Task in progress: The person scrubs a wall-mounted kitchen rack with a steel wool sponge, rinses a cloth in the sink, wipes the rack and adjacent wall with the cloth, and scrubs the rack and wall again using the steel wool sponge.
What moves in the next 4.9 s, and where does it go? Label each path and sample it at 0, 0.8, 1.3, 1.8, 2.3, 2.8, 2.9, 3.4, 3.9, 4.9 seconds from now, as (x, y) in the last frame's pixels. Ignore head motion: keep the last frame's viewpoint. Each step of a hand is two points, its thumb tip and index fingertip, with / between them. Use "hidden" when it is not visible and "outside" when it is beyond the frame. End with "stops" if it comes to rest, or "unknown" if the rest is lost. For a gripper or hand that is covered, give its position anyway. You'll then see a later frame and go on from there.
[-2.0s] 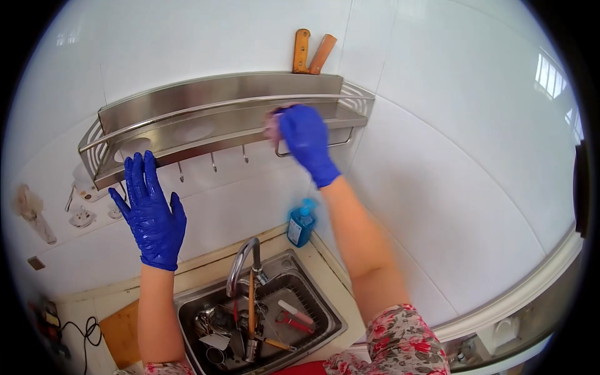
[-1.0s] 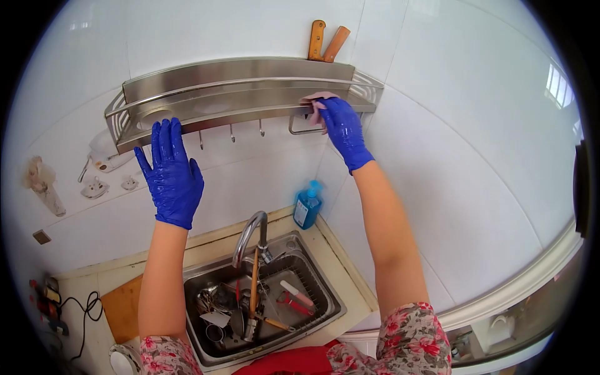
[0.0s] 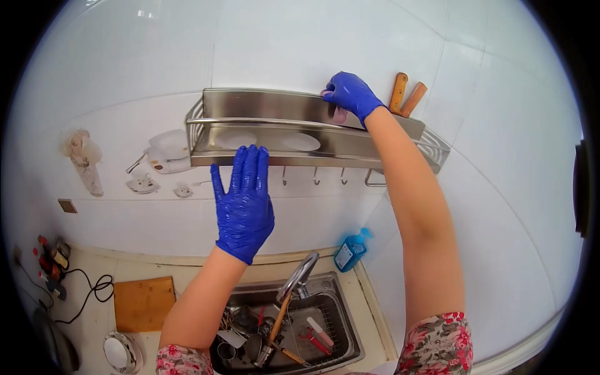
pink cloth: (337, 111) (253, 89) (302, 105) (366, 261) (272, 311) (242, 310) (236, 311) (235, 313) (241, 309) hidden
steel wool sponge: (244, 316) (244, 316) (244, 316) (244, 316) (244, 316) (244, 316) (244, 316) (249, 314) (266, 310) (299, 312)
left hand: (260, 197)/(262, 149) (255, 198)/(258, 152) (253, 195)/(257, 152) (259, 249)/(268, 228) (252, 288)/(270, 286) (242, 306)/(243, 308) (230, 302)/(233, 304) (222, 302)/(228, 301) (236, 302)/(239, 294) (284, 311)/(277, 290)
right hand: (323, 98)/(329, 98) (257, 107)/(260, 104) (303, 113)/(307, 109) (367, 268)/(373, 256) (280, 308)/(277, 301) (271, 311)/(264, 305) (261, 311)/(255, 307) (238, 329)/(235, 323) (276, 313)/(269, 303) (297, 313)/(303, 300)

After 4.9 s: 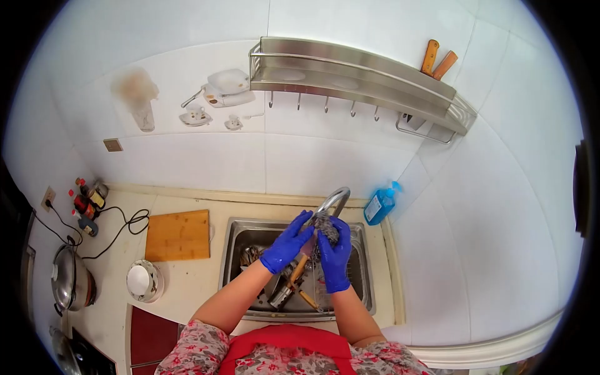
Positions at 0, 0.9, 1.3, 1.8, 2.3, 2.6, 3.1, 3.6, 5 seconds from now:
steel wool sponge: (324, 229) (311, 43) (313, 60) (295, 58) (304, 59) (345, 64) (367, 79) (371, 80) (407, 90)
left hand: (311, 230)/(308, 212) (311, 103)/(309, 75) (309, 104)/(307, 75) (309, 103)/(307, 75) (312, 106)/(309, 76) stops
right hand: (322, 234)/(330, 221) (311, 51)/(307, 44) (320, 55)/(323, 54) (297, 50)/(300, 50) (302, 57)/(298, 54) (347, 57)/(351, 63) (359, 70)/(355, 66) (364, 79)/(367, 75) (402, 85)/(403, 81)

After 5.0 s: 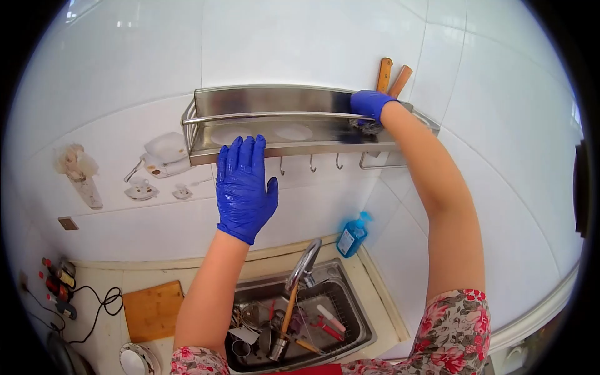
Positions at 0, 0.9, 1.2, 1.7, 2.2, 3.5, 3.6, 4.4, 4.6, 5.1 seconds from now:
steel wool sponge: (368, 126) (270, 106) (291, 131) (229, 131) (225, 130) (215, 129) (215, 129) (223, 130) (233, 126) (223, 129)
left hand: (269, 179)/(263, 136) (246, 176)/(239, 138) (232, 179)/(216, 142) (231, 185)/(213, 147) (229, 190)/(213, 151) (231, 189)/(214, 149) (230, 189)/(214, 149) (226, 193)/(214, 150) stops
right hand: (359, 117)/(359, 112) (259, 105)/(245, 101) (286, 132)/(268, 130) (207, 127)/(206, 118) (215, 114)/(215, 110) (205, 105)/(206, 100) (204, 107)/(206, 101) (216, 121)/(219, 118) (216, 108)/(216, 104) (208, 116)/(208, 110)

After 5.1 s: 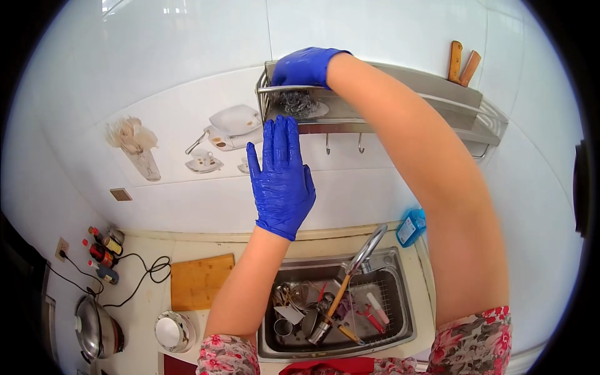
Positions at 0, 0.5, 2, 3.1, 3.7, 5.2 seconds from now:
steel wool sponge: (296, 101) (292, 103) (313, 96) (294, 107) (214, 75) (247, 87)
left hand: (302, 168)/(290, 120) (301, 170)/(291, 121) (300, 174)/(290, 125) (299, 175)/(289, 123) (240, 96)/(206, 75) (253, 98)/(249, 83)
right hand: (281, 88)/(280, 82) (279, 92)/(278, 87) (308, 84)/(299, 86) (273, 92)/(269, 87) (224, 48)/(213, 43) (258, 73)/(266, 90)

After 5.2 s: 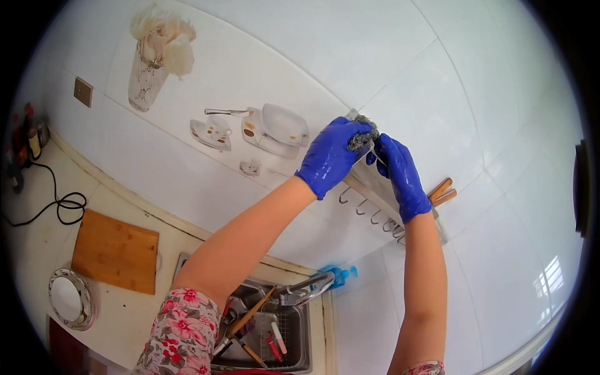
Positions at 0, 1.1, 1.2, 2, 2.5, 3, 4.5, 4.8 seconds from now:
steel wool sponge: (363, 134) (331, 131) (332, 132) (361, 154) (362, 186) (380, 163) (433, 234) (430, 256)
left hand: (360, 146)/(366, 133) (329, 136)/(329, 122) (333, 134)/(330, 121) (360, 162)/(362, 141) (355, 197)/(356, 167) (347, 170)/(360, 148) (389, 183)/(419, 163) (418, 217)/(436, 205)
right hand: (384, 138)/(370, 148) (378, 142)/(370, 160) (379, 142)/(370, 161) (384, 143)/(367, 147) (367, 195)/(379, 167) (383, 158)/(392, 147) (430, 234)/(435, 231) (436, 252)/(439, 248)

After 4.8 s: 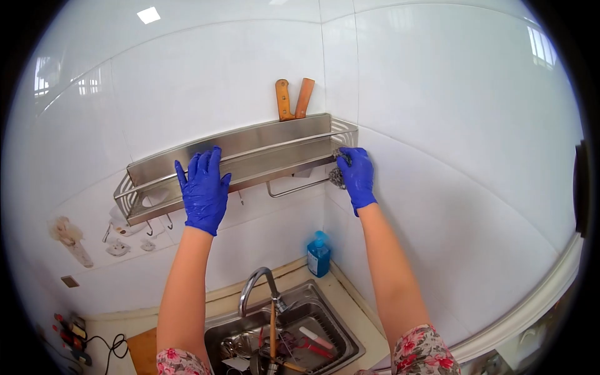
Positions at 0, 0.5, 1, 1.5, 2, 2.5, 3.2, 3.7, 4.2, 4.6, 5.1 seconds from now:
steel wool sponge: (339, 169) (349, 163) (342, 149) (326, 122) (274, 133) (289, 121) (270, 130) (328, 101) (330, 127) (336, 114) (332, 141)
left hand: (221, 174)/(217, 147) (251, 173)/(237, 148) (259, 177)/(239, 150) (258, 179)/(236, 151) (259, 180)/(237, 150) (258, 180)/(237, 150) (262, 178)/(242, 150) (267, 179)/(251, 148) stops
right hand: (341, 157)/(342, 149) (350, 152)/(351, 144) (347, 133)/(348, 126) (317, 115)/(312, 108) (265, 125)/(261, 116) (279, 116)/(282, 109) (262, 124)/(261, 119) (319, 94)/(319, 92) (325, 118)/(325, 117) (327, 107)/(328, 100) (321, 134)/(322, 126)

